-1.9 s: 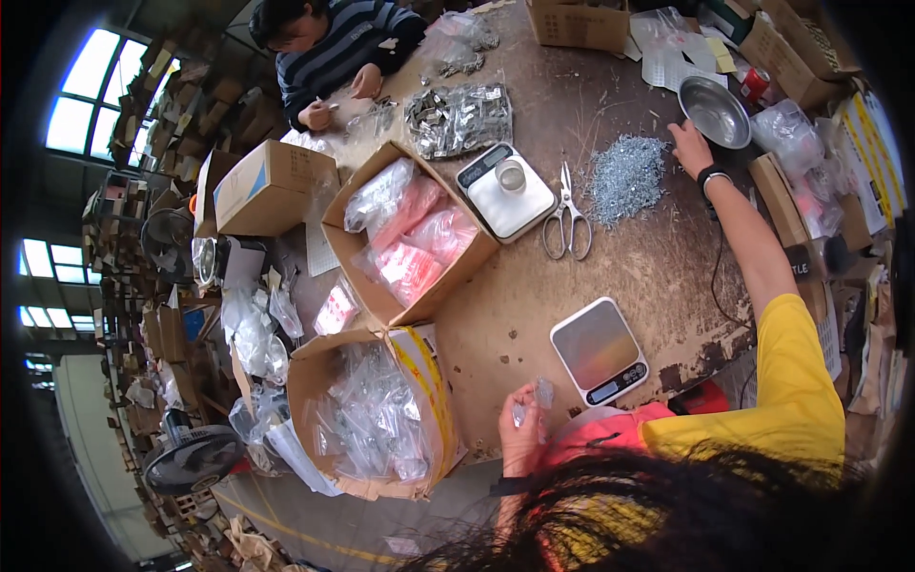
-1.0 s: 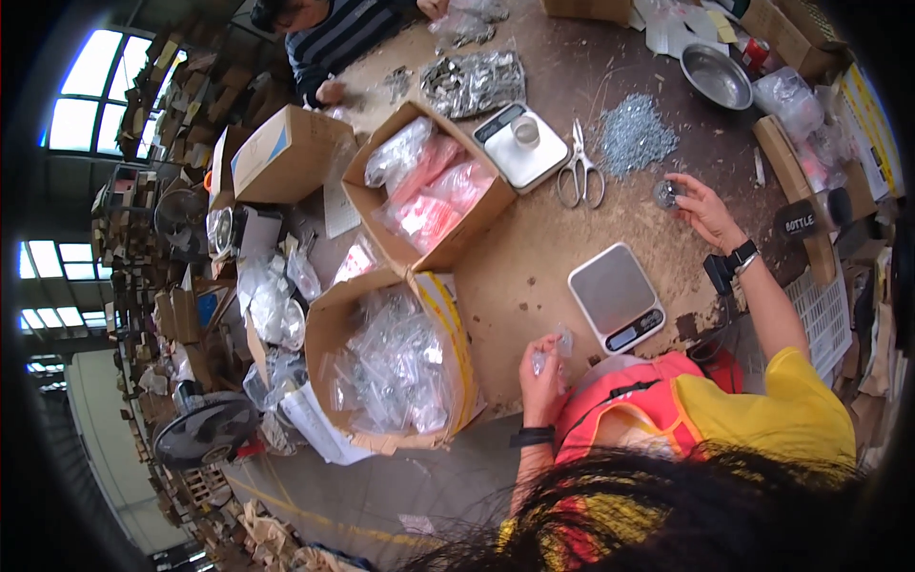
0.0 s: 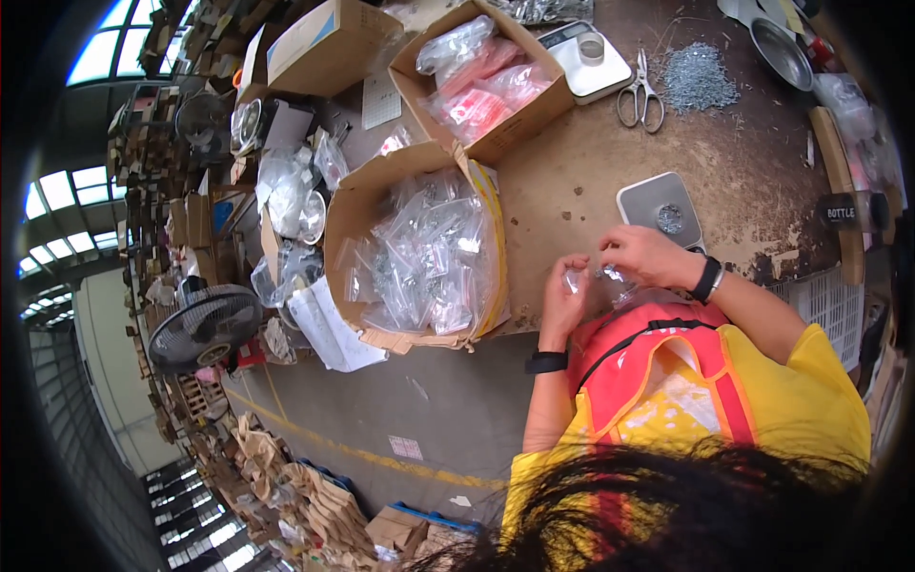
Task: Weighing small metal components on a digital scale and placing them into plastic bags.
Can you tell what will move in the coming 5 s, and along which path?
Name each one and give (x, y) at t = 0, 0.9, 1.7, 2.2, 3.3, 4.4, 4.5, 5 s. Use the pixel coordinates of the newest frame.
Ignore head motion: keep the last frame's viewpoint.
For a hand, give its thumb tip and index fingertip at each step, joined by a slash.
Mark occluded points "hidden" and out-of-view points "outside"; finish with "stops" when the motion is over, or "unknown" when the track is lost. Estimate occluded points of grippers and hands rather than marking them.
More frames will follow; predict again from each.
bunch of small clear plastic bags: (589, 280) (592, 290) (596, 289) (597, 289) (594, 300) (595, 280) (594, 283) (606, 290)
left hand: (589, 276)/(585, 266) (590, 279)/(590, 278) (601, 278)/(600, 276) (605, 276)/(605, 275) (605, 275)/(604, 282) (615, 267)/(610, 268) (619, 268)/(616, 272) (618, 282)/(612, 279)
right hand: (622, 268)/(608, 261) (627, 268)/(629, 260) (626, 270)/(629, 263) (623, 274)/(625, 267) (732, 167)/(739, 164) (636, 228)/(638, 227) (637, 227)/(638, 225) (621, 278)/(630, 269)

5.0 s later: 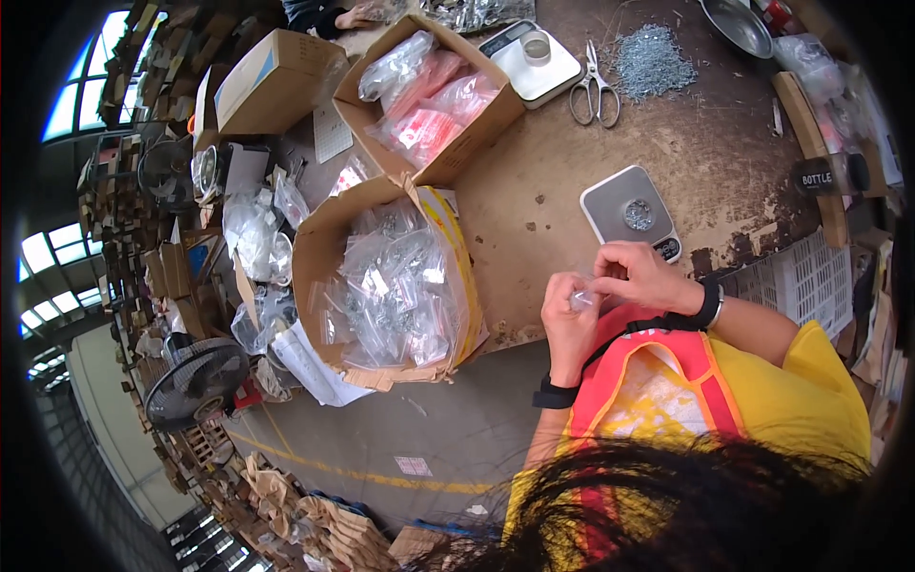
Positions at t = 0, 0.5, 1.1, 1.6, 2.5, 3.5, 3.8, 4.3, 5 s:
bunch of small clear plastic bags: (582, 299) (547, 300) (551, 298) (542, 303) stops
left hand: (594, 288)/(587, 287) (556, 283)/(554, 284) (562, 281)/(559, 285) (548, 284)/(545, 284) stops
right hand: (595, 286)/(605, 275) (649, 223)/(652, 210) (642, 216)/(643, 210) (683, 153)/(685, 145) (650, 223)/(652, 217) (643, 215)/(645, 210) (657, 177)/(663, 169) (650, 203)/(649, 186) (635, 234)/(628, 187)

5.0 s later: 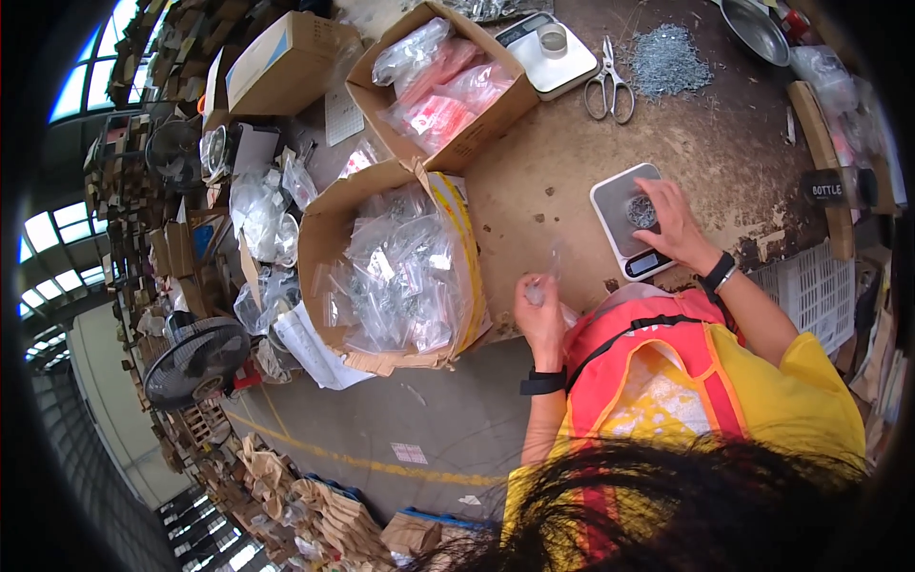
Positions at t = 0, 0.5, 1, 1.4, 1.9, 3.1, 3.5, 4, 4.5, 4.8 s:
small clear cup: (642, 212) (638, 211) (638, 211) (638, 211) (638, 211) (609, 259) (603, 253) (593, 242) (670, 144) (716, 105)
bunch of small clear plastic bags: (543, 292) (542, 288) (542, 289) (542, 287) (542, 286) (574, 262) (575, 262) (577, 272) (553, 265) (553, 272)
left hand: (551, 278)/(544, 279) (549, 273)/(543, 276) (547, 274)/(540, 276) (547, 272)/(541, 274) (549, 272)/(542, 274) (577, 252)/(568, 254) (578, 256)/(571, 253) (584, 268)/(578, 255) (555, 261)/(552, 245) (553, 262)/(555, 255)
right hand: (642, 231)/(637, 183) (686, 208)/(689, 172) (656, 233)/(660, 176) (652, 217)/(656, 210) (647, 209)/(646, 204) (603, 277)/(602, 229) (598, 269)/(601, 230) (577, 258)/(605, 234) (651, 154)/(667, 143) (701, 111)/(720, 102)

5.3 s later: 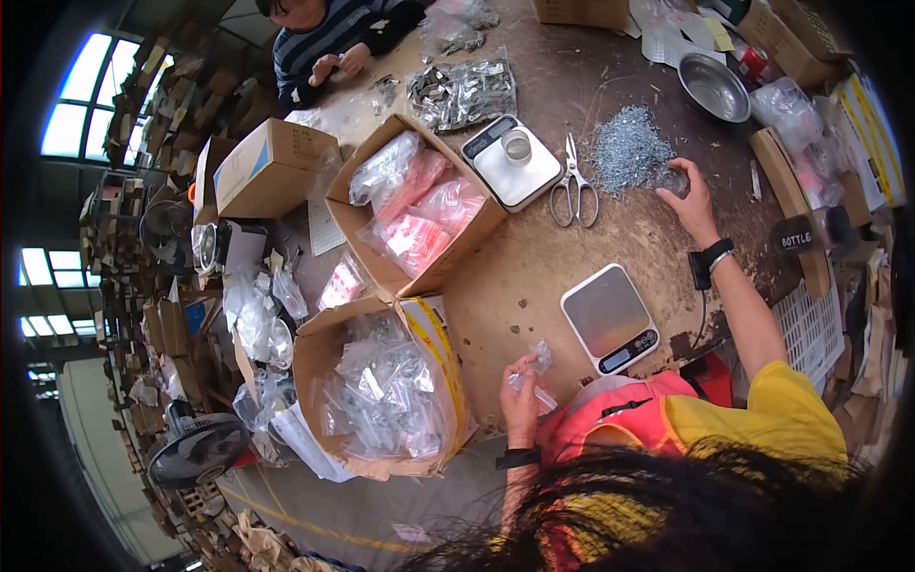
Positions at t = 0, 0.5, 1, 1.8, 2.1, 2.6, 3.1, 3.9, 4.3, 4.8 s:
small clear cup: (672, 182) (609, 305) stops
right hand: (664, 190)/(676, 163) (609, 321)/(609, 281) (658, 158)/(661, 136) (612, 296)/(615, 295) (622, 285)/(620, 284) (651, 233)/(650, 234) (632, 236)/(632, 238) (626, 287)/(619, 286) (633, 285)/(628, 284) (624, 297)/(618, 296)

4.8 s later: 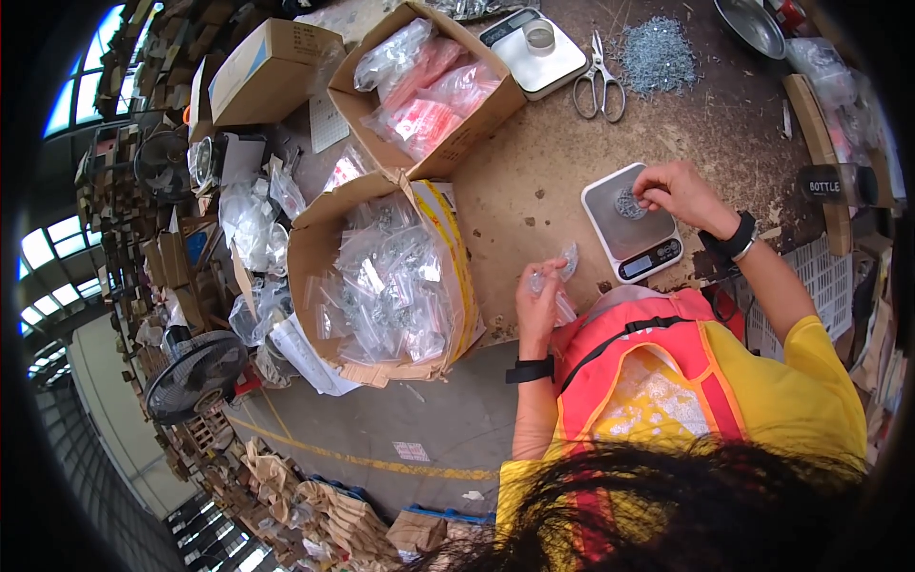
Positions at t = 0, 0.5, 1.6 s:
bunch of small clear plastic bags: (552, 280) (550, 278) (570, 241)
left hand: (555, 273)/(555, 274) (556, 270)/(556, 270) (564, 236)/(556, 229)
right hand: (648, 198)/(642, 196) (599, 256)/(574, 259) (583, 223)/(578, 213)

